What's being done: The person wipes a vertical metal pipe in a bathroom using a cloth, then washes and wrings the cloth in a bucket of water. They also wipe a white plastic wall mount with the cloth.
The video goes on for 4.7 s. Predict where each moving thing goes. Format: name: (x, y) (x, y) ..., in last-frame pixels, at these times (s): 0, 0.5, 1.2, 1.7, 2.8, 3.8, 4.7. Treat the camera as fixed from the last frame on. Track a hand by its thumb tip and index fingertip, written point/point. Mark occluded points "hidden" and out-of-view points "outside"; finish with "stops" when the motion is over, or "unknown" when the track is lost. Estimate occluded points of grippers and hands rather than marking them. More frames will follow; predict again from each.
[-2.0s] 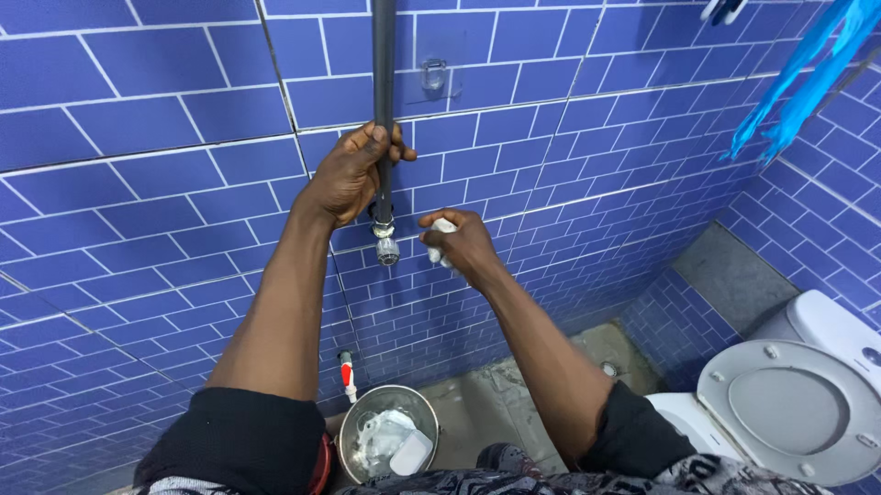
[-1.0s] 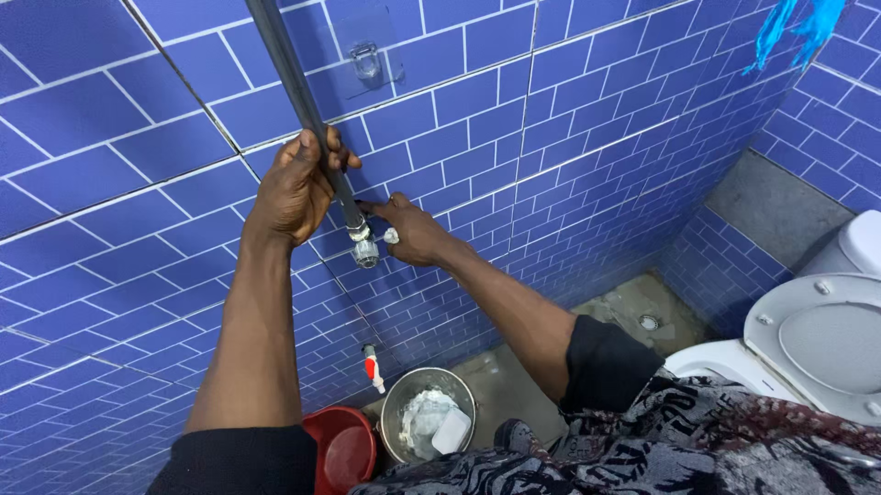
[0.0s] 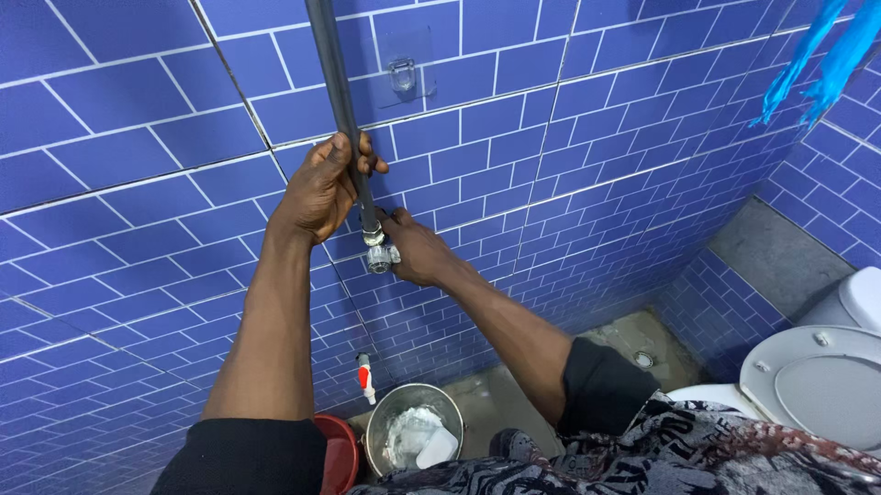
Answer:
white cloth: (394, 254) (400, 253) (412, 257) (427, 260) (426, 246) (401, 121) (320, 45)
long grey metal pipe: (341, 99) (338, 97) (336, 99) (332, 93) (348, 89) (339, 57) outside
left hand: (340, 135)/(365, 153) (336, 133)/(364, 153) (330, 131)/(362, 150) (334, 128)/(357, 139) (359, 131)/(371, 134) (346, 139)/(371, 147) (337, 115)/(361, 124)
right hand: (400, 269)/(375, 213) (395, 268)/(376, 209) (407, 270)/(398, 224) (420, 273)/(413, 246) (416, 261)/(407, 226) (366, 111)/(369, 99) (292, 53)/(312, 12)

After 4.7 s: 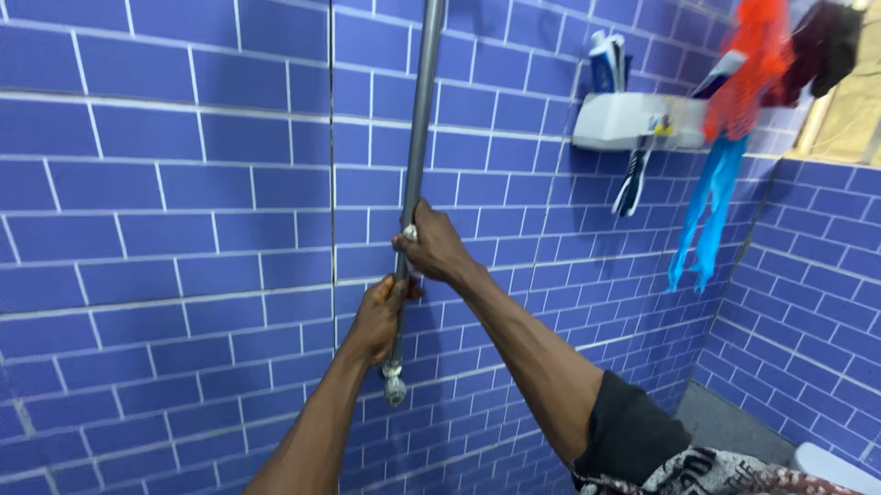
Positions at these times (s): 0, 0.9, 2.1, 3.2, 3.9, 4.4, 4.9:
white cloth: (410, 235) (380, 263) (378, 290) (377, 291) (370, 293) (372, 295) (377, 290)
long grey metal pipe: (416, 172) (379, 167) (374, 203) (370, 210) (362, 216) (362, 230) (365, 200)
left hand: (404, 278)/(418, 286) (344, 33)/(403, 60) outside outside outside outside/(411, 7) outside/(406, 6)
right hand: (393, 237)/(409, 219) (363, 272)/(377, 259) (358, 298)/(370, 286) (353, 302)/(369, 288) (346, 309)/(364, 290) (349, 311)/(365, 293) (355, 305)/(370, 290)

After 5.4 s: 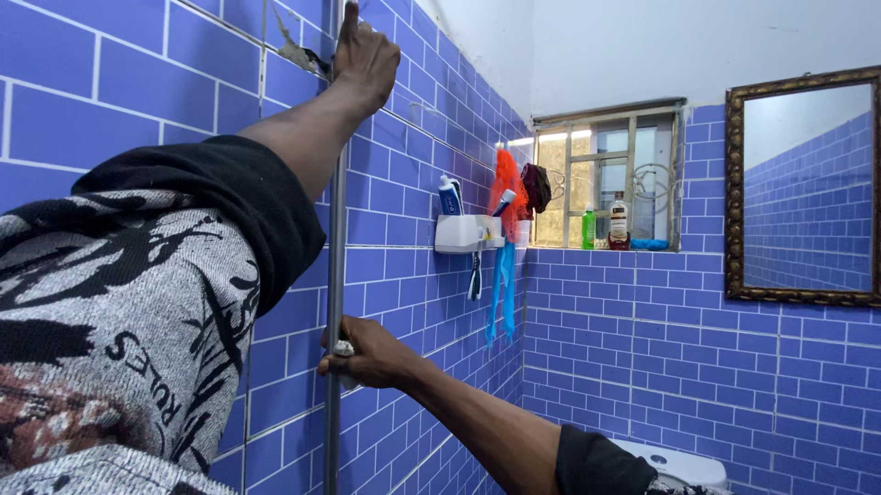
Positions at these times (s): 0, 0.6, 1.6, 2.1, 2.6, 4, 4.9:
long grey metal pipe: (337, 241) (339, 236) (344, 236) (343, 235) (337, 296) (316, 454) (332, 185)
metal pipe clamp: hidden (344, 45) (363, 63) (374, 74) (370, 81) hidden hidden
left hand: (375, 65)/(373, 76) (392, 71)/(386, 71) (384, 87)/(386, 94) (366, 100)/(367, 51) (421, 122)/(393, 129) (377, 89)/(374, 91) (382, 94)/(362, 101)
right hand: (315, 371)/(331, 351) (318, 357)/(331, 344) (326, 351)/(333, 341) (325, 347)/(329, 340) (321, 363)/(325, 351) (307, 379)/(321, 361) (301, 376)/(292, 346)

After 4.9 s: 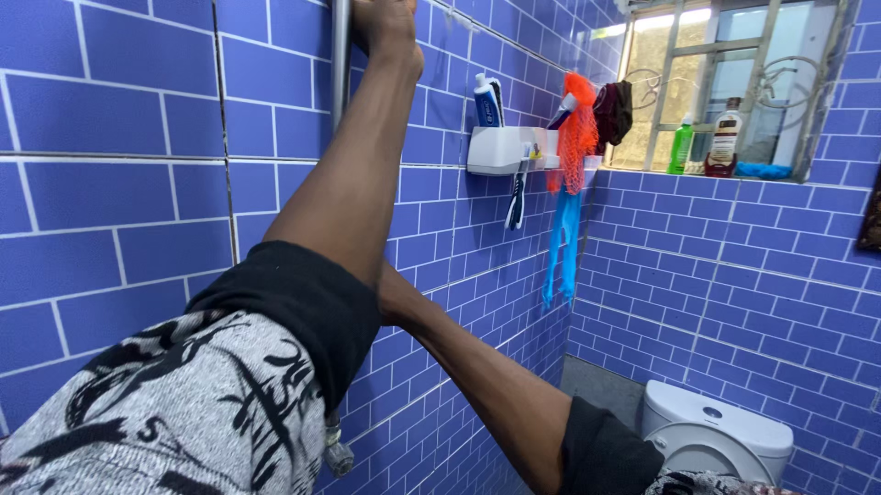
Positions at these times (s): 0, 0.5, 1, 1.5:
long grey metal pipe: (340, 83) (341, 188) (335, 186) (340, 170)
right hand: (319, 288)/(313, 259) (320, 279)/(334, 264) (316, 294)/(326, 278) (316, 298)/(320, 277)

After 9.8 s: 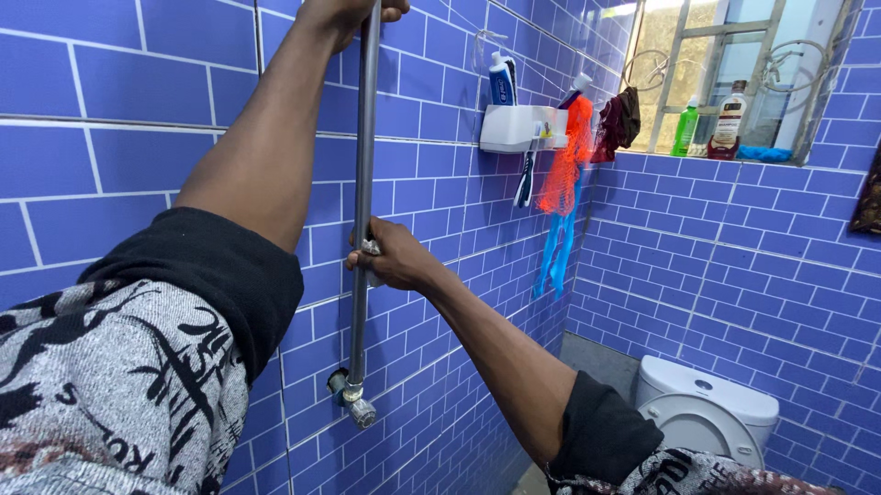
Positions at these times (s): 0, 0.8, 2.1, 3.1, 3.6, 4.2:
white cloth: (370, 249) (362, 247) (417, 76) (396, 88) (394, 74) (391, 80)
long grey metal pipe: (365, 172) (357, 150) (347, 144) (348, 163) (357, 180) (329, 176)
right hand: (343, 257)/(358, 249) (340, 259)/(353, 250) (424, 27)/(409, 33) (384, 41)/(383, 52) (405, 15)/(383, 20) (405, 11)/(383, 30)

